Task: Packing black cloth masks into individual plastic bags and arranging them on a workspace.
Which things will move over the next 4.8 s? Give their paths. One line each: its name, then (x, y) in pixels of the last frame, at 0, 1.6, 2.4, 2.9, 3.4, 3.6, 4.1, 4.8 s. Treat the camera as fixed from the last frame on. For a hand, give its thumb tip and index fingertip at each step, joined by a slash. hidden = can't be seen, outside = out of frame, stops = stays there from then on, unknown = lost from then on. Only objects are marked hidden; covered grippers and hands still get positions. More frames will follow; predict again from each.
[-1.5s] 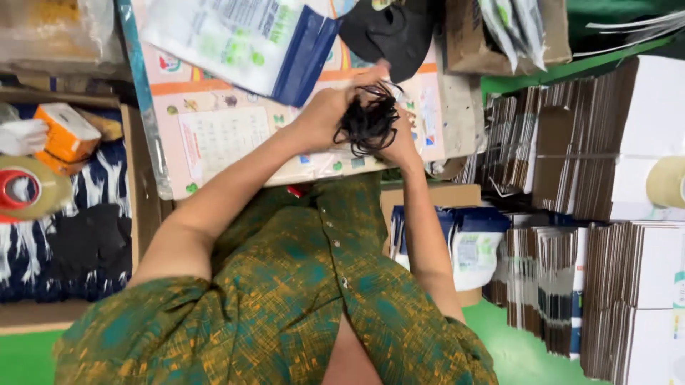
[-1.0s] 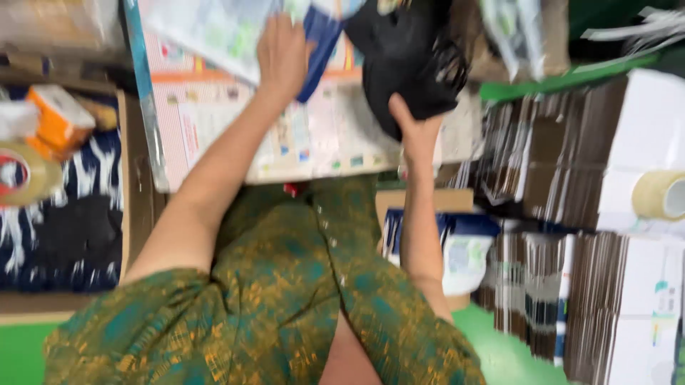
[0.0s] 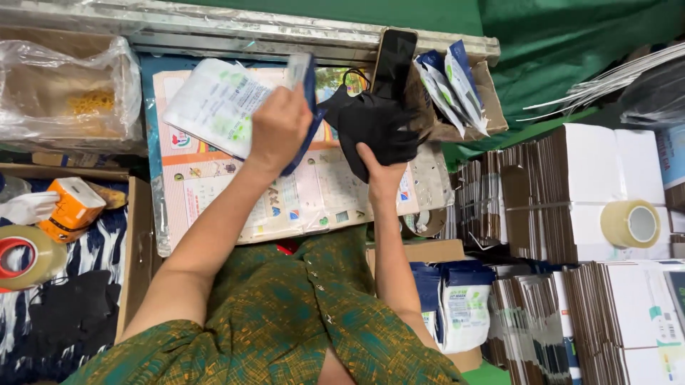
bunch of black cloth masks: hidden hidden hidden hidden hidden (374, 71) (398, 136) (347, 176)
white and blue plastic mask bag: (300, 86) (382, 166) (400, 109) (471, 107) (453, 49) (453, 49) hidden hidden
left hand: (304, 105)/(305, 90) (384, 160)/(380, 155) (381, 93)/(371, 103) unknown
right hand: (361, 148)/(374, 137) (397, 165)/(398, 163) (406, 161)/(478, 128) (487, 130)/(495, 122) (445, 92)/(484, 49) (392, 69)/(437, 13) (405, 140)/(422, 125) (356, 190)/(361, 178)

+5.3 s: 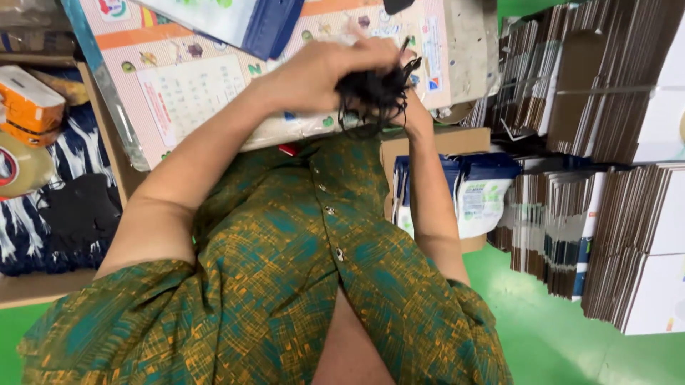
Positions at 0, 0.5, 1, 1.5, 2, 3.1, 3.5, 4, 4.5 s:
bunch of black cloth masks: (375, 88) (371, 36) (330, 10) hidden hidden hidden hidden hidden hidden
white and blue plastic mask bag: (230, 18) outside outside (344, 8) (366, 54) (404, 70) (408, 52) (406, 15) (406, 15)
left hand: (358, 105)/(393, 66) outside (299, 4)/(292, 3) (351, 21)/outside (394, 49)/(386, 12) (412, 66)/(409, 56) (406, 21)/(396, 20) unknown
right hand: (371, 98)/(378, 78) (358, 58)/(373, 34) (325, 29)/(326, 8) (349, 45)/(359, 30) (404, 62)/(403, 47) (418, 68)/(431, 71) (420, 55)/(458, 31) (419, 30)/outside (426, 32)/outside

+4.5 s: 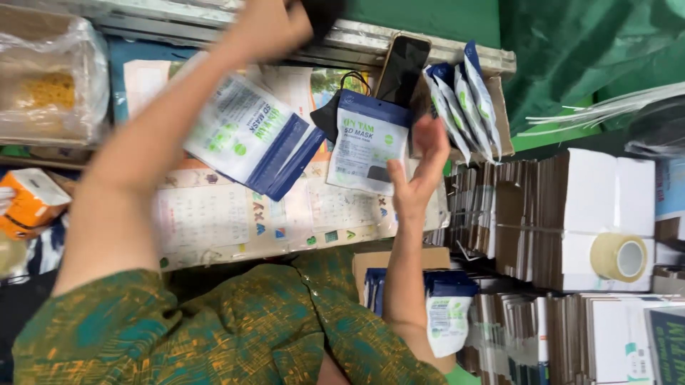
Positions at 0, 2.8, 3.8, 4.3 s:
white and blue plastic mask bag: (246, 128) (214, 129) (343, 180) (369, 197)
right hand: (389, 157)/(437, 121) (309, 139)/(313, 126) (364, 183)/(362, 172) (382, 190)/(388, 193)

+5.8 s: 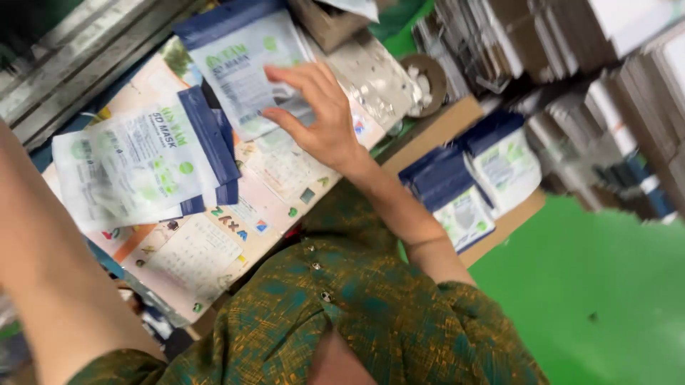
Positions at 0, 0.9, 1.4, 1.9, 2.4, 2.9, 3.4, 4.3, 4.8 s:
bunch of black cloth masks: hidden (220, 112) (271, 153) (313, 150) (321, 82) (297, 88) (255, 113) hidden hidden
white and blue plastic mask bag: (137, 160) (137, 160) (137, 160) (137, 160) (159, 120) (179, 104) (172, 103) (281, 143) (273, 148)
left hand: (50, 69)/(56, 79) (231, 194)/(215, 133) (285, 161)/(237, 119) (314, 165)/(306, 118) (230, 77)/(211, 74) (238, 89)/(232, 85) (220, 106)/(191, 68) (299, 143)/(288, 103) (296, 137)/(287, 112)
right hand: (264, 114)/(273, 67) (247, 119)/(262, 84) (285, 160)/(275, 125) (304, 142)/(294, 100) (310, 111)/(316, 85) (290, 121)/(297, 90) (264, 124)/(261, 94) (313, 132)/(310, 119) (304, 134)/(305, 122)

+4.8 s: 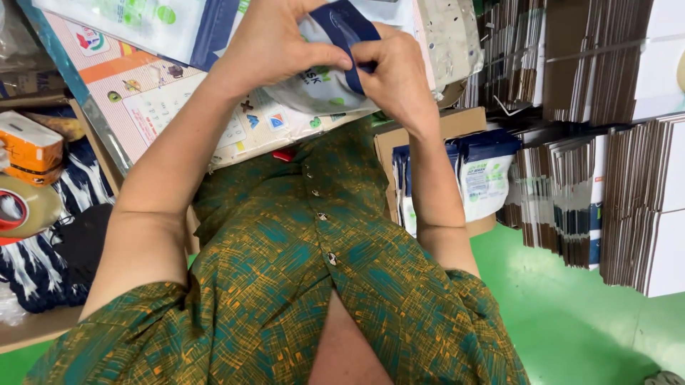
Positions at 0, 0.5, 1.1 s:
white and blue plastic mask bag: (326, 66) (336, 75) (341, 59)
left hand: (342, 68)/(342, 35) (315, 111)/(334, 38) (329, 82)/(330, 37)
right hand: (344, 70)/(350, 57) (331, 113)/(354, 60) (365, 76)/(360, 52)

